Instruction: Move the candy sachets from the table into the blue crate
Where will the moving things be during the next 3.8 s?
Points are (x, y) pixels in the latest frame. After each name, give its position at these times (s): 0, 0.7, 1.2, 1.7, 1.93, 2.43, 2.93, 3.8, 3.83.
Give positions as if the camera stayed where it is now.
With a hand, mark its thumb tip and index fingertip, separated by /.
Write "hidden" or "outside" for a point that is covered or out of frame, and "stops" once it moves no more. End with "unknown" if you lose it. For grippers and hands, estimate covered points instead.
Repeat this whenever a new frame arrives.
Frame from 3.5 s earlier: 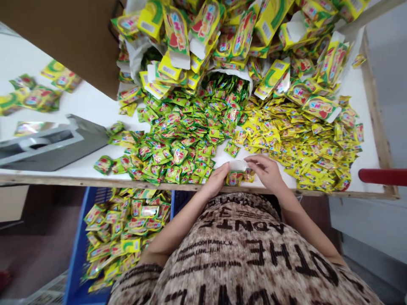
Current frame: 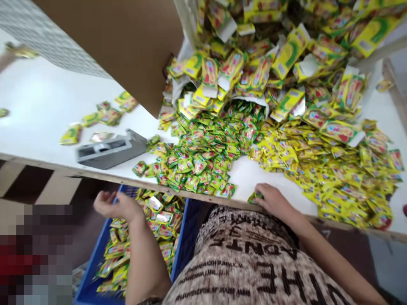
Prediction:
small yellow candy box: (210, 75) (218, 77) (254, 172) (259, 181) (255, 181) (255, 193) (255, 200) (257, 192) (257, 192)
bunch of candy sachets: (256, 197) (263, 197) (253, 184) (262, 174) (266, 169) (263, 177) (262, 182) hidden hidden
left hand: (123, 191)/(112, 186) (210, 94)/(210, 83) (261, 166)/(261, 156) (266, 183)/(255, 180) (258, 180)/(252, 176) (260, 190)/(252, 182) (261, 195)/(251, 187) (255, 181)/(255, 177) (255, 181)/(255, 176)

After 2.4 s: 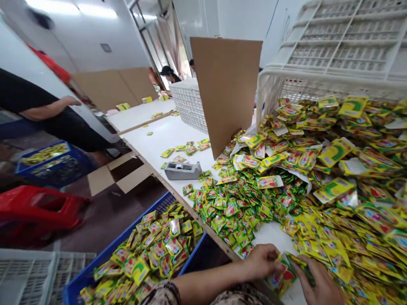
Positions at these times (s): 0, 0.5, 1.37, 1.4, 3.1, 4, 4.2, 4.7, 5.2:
small yellow candy box: (282, 275) (282, 284) (284, 275) (284, 275) hidden hidden hidden hidden hidden
small yellow candy box: (270, 182) (270, 182) (270, 182) (270, 182) (270, 182) (296, 238) (293, 243) (289, 262) (284, 269)
bunch of candy sachets: hidden hidden hidden hidden (283, 230) (318, 239) (313, 244) (296, 246) (288, 253)
left hand: (290, 277)/(281, 264) (290, 282)/(279, 267) (285, 261)/(286, 257) (285, 260)/(287, 256) (177, 196)/(169, 193) (295, 254)/(297, 230) (294, 255)/(294, 230) (297, 266)/(291, 254) (292, 273)/(289, 260)
right hand: (297, 269)/(296, 260) (292, 270)/(290, 266) (293, 266)/(289, 261) (292, 266)/(290, 261) (283, 235)/(285, 233) (312, 237)/(316, 236) (310, 246)/(319, 258) (299, 249)/(294, 243) (290, 255)/(290, 253)

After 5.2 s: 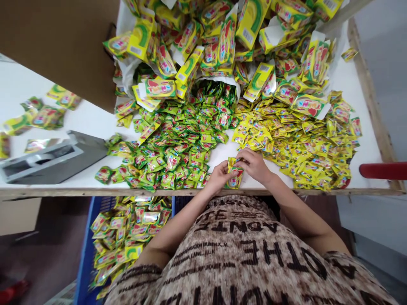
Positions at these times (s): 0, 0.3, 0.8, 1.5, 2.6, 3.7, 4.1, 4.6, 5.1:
small yellow candy box: (234, 176) (233, 176) (232, 177) (232, 177) (234, 178) (157, 227) hidden hidden hidden
small yellow candy box: (149, 132) (149, 132) (149, 132) (149, 132) (149, 132) (149, 132) (149, 132) (152, 126) (188, 138)
bunch of candy sachets: hidden hidden hidden hidden hidden hidden (236, 142) (239, 174) (259, 169)
left hand: (240, 174)/(237, 166) (240, 174)/(238, 166) (239, 173)/(235, 168) (234, 169)/(234, 165) (237, 176)/(237, 171) (146, 222)/(151, 218) (90, 241)/(65, 256) (153, 133)/(152, 127) (175, 145)/(187, 132)
right hand: (236, 163)/(236, 162) (240, 162)/(236, 161) (236, 163)/(236, 164) (236, 169)/(235, 166) (227, 149)/(227, 145) unknown

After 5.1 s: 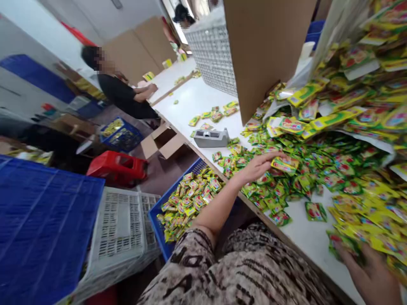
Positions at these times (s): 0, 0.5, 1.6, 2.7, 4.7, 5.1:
small yellow candy box: (285, 164) (315, 222) (309, 224) (304, 228) hidden hidden
small yellow candy box: (291, 125) (291, 125) (291, 125) (291, 125) (291, 125) (279, 118)
bunch of candy sachets: (343, 246) (351, 225) (318, 217) hidden hidden hidden
bunch of candy sachets: hidden hidden hidden hidden (300, 197) (303, 224)
left hand: (270, 163)/(286, 159) (316, 228)/(313, 215) (323, 235)/(317, 224) (307, 218)/(308, 213) unknown
right hand: (335, 241)/(341, 236) (344, 224)/(344, 224) (319, 218)/(317, 214) (317, 223)/(311, 217) (302, 204)/(299, 198) (311, 228)/(302, 226)

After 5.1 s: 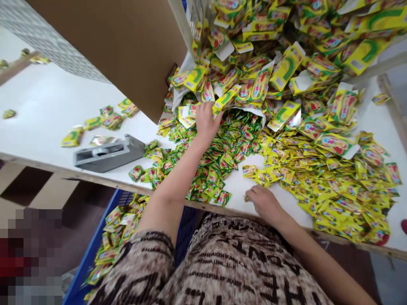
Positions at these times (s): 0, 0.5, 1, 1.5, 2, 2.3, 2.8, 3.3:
small yellow candy box: (198, 111) (252, 159) (254, 187) (256, 197) (254, 203) stops
bunch of candy sachets: (249, 197) (292, 165) (270, 179) hidden hidden hidden hidden hidden
left hand: (223, 114)/(218, 105) (249, 155)/(248, 153) (251, 184)/(251, 181) (258, 199)/(254, 192) (254, 198)/(255, 195) (253, 191)/(253, 187) (256, 196)/(256, 193) (254, 203)/(254, 192)
right hand: (254, 197)/(249, 199) (284, 172)/(288, 165) (267, 181)/(266, 181) (258, 186)/(257, 185) (259, 200)/(258, 197) (259, 192)/(256, 190) (259, 195)/(260, 194) (259, 200)/(258, 196)

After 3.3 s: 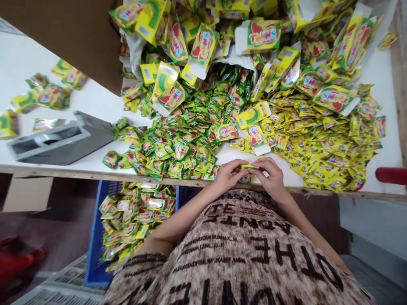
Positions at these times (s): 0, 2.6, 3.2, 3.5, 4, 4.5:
small yellow candy box: (226, 132) (226, 132) (226, 132) (232, 127) (243, 155) (237, 170)
bunch of candy sachets: hidden (245, 170) (241, 173) (245, 176) (259, 150) (242, 159)
right hand: (254, 170)/(253, 166) (242, 172)/(249, 174) (243, 171)/(245, 169) (245, 176)/(245, 171) (255, 150)/(255, 147) (244, 164)/(245, 160)

